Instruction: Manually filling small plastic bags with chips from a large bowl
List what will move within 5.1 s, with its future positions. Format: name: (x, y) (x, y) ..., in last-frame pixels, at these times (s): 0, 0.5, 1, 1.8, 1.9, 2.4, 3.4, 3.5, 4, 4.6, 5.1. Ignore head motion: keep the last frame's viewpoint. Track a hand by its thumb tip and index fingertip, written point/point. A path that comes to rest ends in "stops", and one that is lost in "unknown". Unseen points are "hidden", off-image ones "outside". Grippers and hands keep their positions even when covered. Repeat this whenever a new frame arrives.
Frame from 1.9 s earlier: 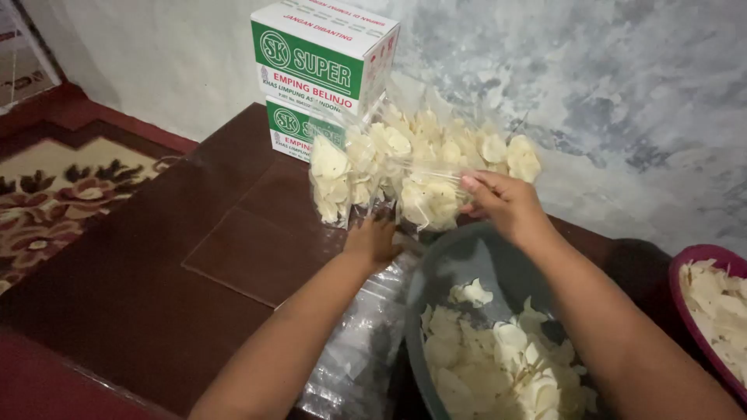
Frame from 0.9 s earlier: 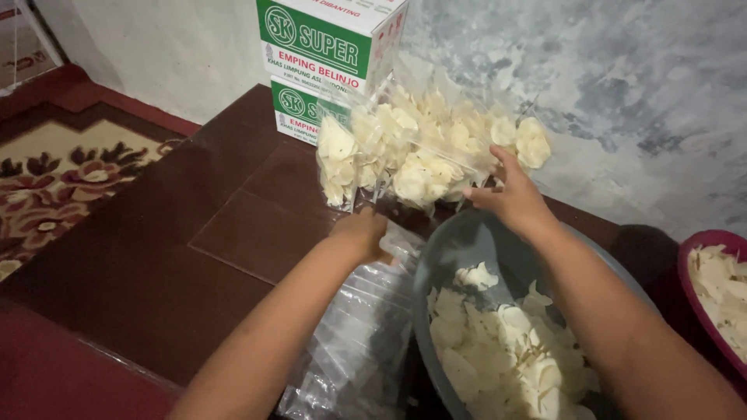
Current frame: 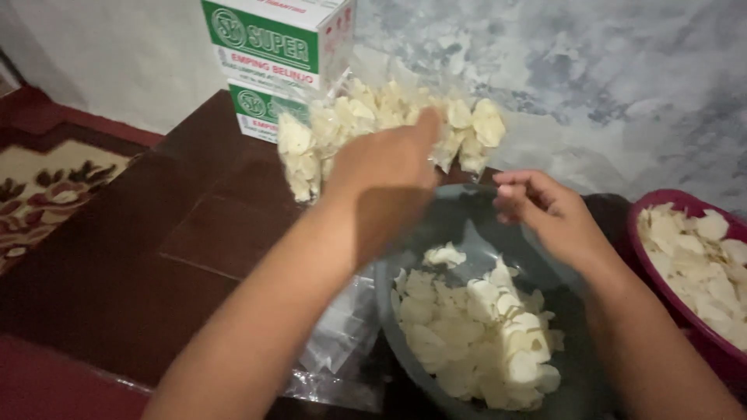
clear plastic zip bag: (392, 253) (475, 218) (531, 243) (552, 237) (561, 242) (524, 267) (539, 273) (543, 270) (526, 283) (519, 244) (524, 233)
left hand: (423, 157)/(426, 138) (617, 255)/(586, 237) (579, 296)/(557, 189) (557, 287)/(548, 185) (554, 283)/(547, 182) (565, 281)/(551, 209) (544, 280)/(547, 251) (537, 283)/(543, 250) (566, 268)/(549, 239) (550, 211)/(528, 203) (545, 232)/(524, 180)
right hand: (503, 191)/(496, 177) (574, 212)/(580, 228) (570, 227)/(565, 217) (577, 227)/(572, 211) (597, 209)/(595, 206) (569, 268)/(555, 257) (603, 232)/(595, 235) (602, 232)/(598, 232) (565, 241)/(570, 243) (506, 283)/(514, 270) (486, 357)/(465, 299)

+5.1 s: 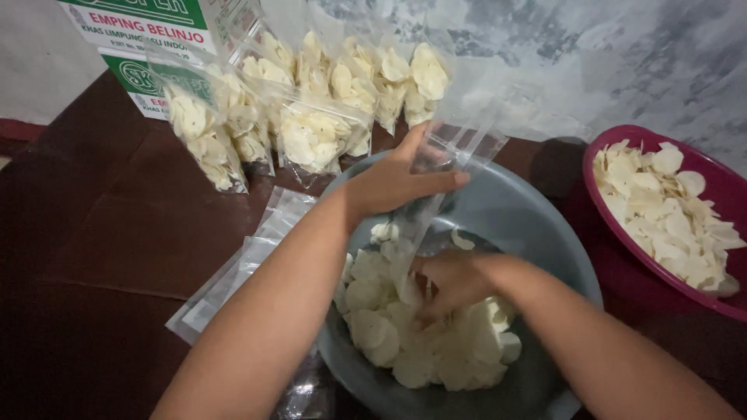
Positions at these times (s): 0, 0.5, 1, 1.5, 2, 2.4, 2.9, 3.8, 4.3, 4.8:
clear plastic zip bag: (438, 189) (447, 170) (448, 181) (454, 190) (459, 199) (449, 178) (431, 184) (432, 160) (445, 161) (476, 197)
handful of pale chips: hidden (404, 304) (503, 187) (500, 172) hidden hidden hidden hidden hidden hidden
handful of pale chips: hidden hidden hidden hidden hidden hidden hidden (394, 349) (439, 260) (550, 155)
left hand: (465, 182)/(445, 125) (457, 202)/(438, 119) (439, 235)/(456, 142) (458, 242)/(468, 146) (454, 249)/(470, 156) (460, 219)/(457, 136) (457, 177)/(442, 108) (457, 182)/(428, 86) (461, 208)/(438, 101) (458, 258)/(473, 145)
right hand: (424, 327)/(404, 266) (420, 335)/(394, 313) (515, 203)/(542, 163) (501, 175)/(527, 142) (506, 168)/(503, 153) (535, 162)/(524, 163) (410, 261)/(407, 251) (415, 375)/(379, 338) (434, 293)/(410, 226) (536, 162)/(577, 130)

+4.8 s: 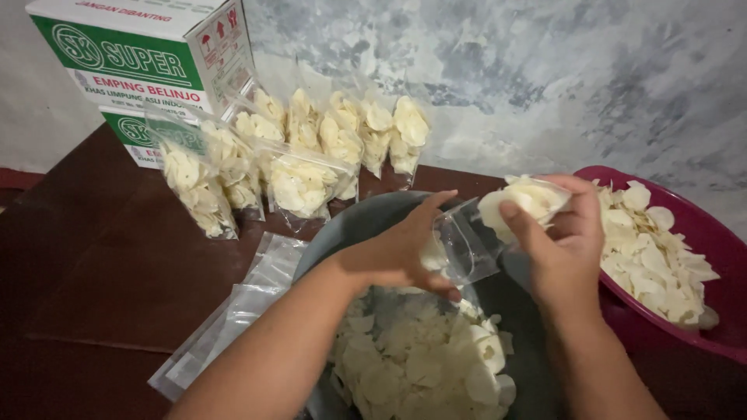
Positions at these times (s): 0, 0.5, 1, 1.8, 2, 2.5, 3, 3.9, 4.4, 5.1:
clear plastic zip bag: (459, 245) (455, 245) (457, 241) (429, 235) (426, 239) (424, 237) (422, 235) (430, 240) (444, 261) (436, 268)
handful of pale chips: (522, 207) (484, 229) hidden hidden hidden hidden hidden hidden hidden hidden
handful of pale chips: hidden hidden hidden hidden hidden (385, 397) (378, 404) (507, 228) (471, 245) hidden
left hand: (445, 304)/(453, 196) (450, 296)/(454, 187) (462, 292)/(453, 190) (443, 252)/(428, 192) (445, 252)/(432, 192) (443, 255)/(431, 189) (438, 251)/(427, 186) (439, 273)/(435, 188) (437, 297)/(446, 201) (429, 284)/(460, 212)
right hand: (510, 214)/(544, 185) (473, 225)/(484, 205) (537, 195)/(523, 188) (450, 312)/(437, 291) (448, 349)/(429, 343) outside/(385, 373) outside/(367, 391) (507, 241)/(532, 199) (474, 246)/(479, 213) (473, 276)/(472, 243)

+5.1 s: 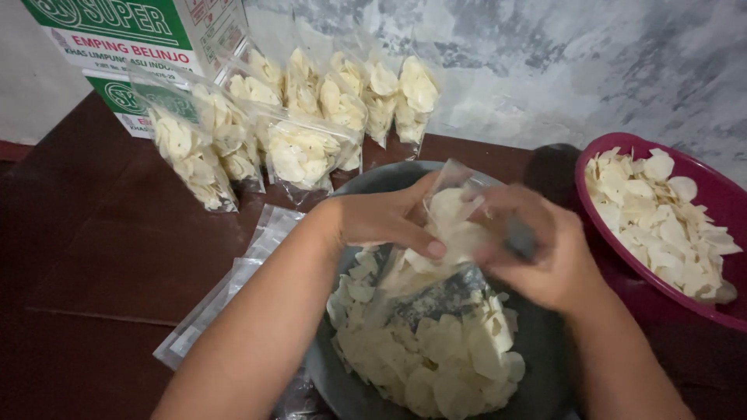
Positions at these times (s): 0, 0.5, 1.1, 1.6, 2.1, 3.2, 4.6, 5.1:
clear plastic zip bag: (441, 237) (463, 238) (463, 247) (452, 224) (441, 214) (458, 207) (455, 213) (453, 213)
left hand: (433, 253)/(468, 176) (443, 270)/(468, 206) (452, 257)/(468, 204) (445, 248)/(464, 217) (424, 230)/(447, 190) (413, 210)/(415, 201) (417, 204)/(415, 205) (420, 194)/(418, 189)
right hand: (481, 245)/(481, 208) (522, 194)/(528, 188) (500, 206)/(509, 194) (512, 196)/(522, 171) (498, 195)/(488, 183) (520, 192)/(507, 183) (415, 348)/(406, 343) (397, 383)/(378, 365)

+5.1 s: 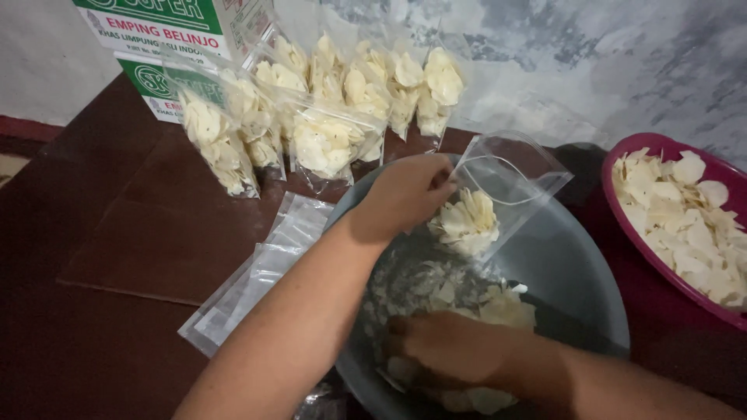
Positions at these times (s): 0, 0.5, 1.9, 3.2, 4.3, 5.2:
left hand: (451, 187)/(448, 181) (451, 191)/(450, 181) (457, 169)/(448, 168) (464, 185)/(453, 177) (456, 173)/(451, 170) (449, 186)/(451, 179)
right hand: (418, 377)/(399, 357) (452, 274)/(434, 235) (448, 279)/(433, 262) (500, 215)/(523, 182) (534, 191)/(533, 184) (513, 203)/(521, 180)

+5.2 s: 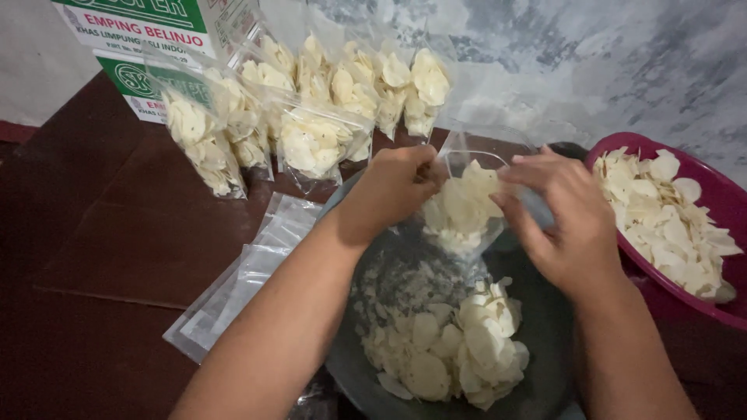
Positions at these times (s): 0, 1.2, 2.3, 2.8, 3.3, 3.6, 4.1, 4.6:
clear plastic zip bag: (467, 204) (461, 216) (450, 193) (448, 188) (448, 190) (447, 196) (460, 209) (452, 204)
handful of pale chips: hidden hidden hidden (406, 363) (422, 294) (528, 174) (464, 209) hidden
left hand: (434, 186)/(436, 179) (450, 257)/(461, 188) (446, 229)/(445, 175) (446, 226)/(439, 167) (443, 228)/(446, 176) (441, 234)/(463, 187) (453, 243)/(463, 206) (451, 225)/(457, 173)
right hand: (495, 201)/(502, 179) (493, 234)/(486, 195) (448, 386)/(392, 313) (425, 375)/(394, 349) (434, 321)/(410, 300) (503, 204)/(526, 173) (482, 197)/(483, 177) (487, 197)/(485, 184)

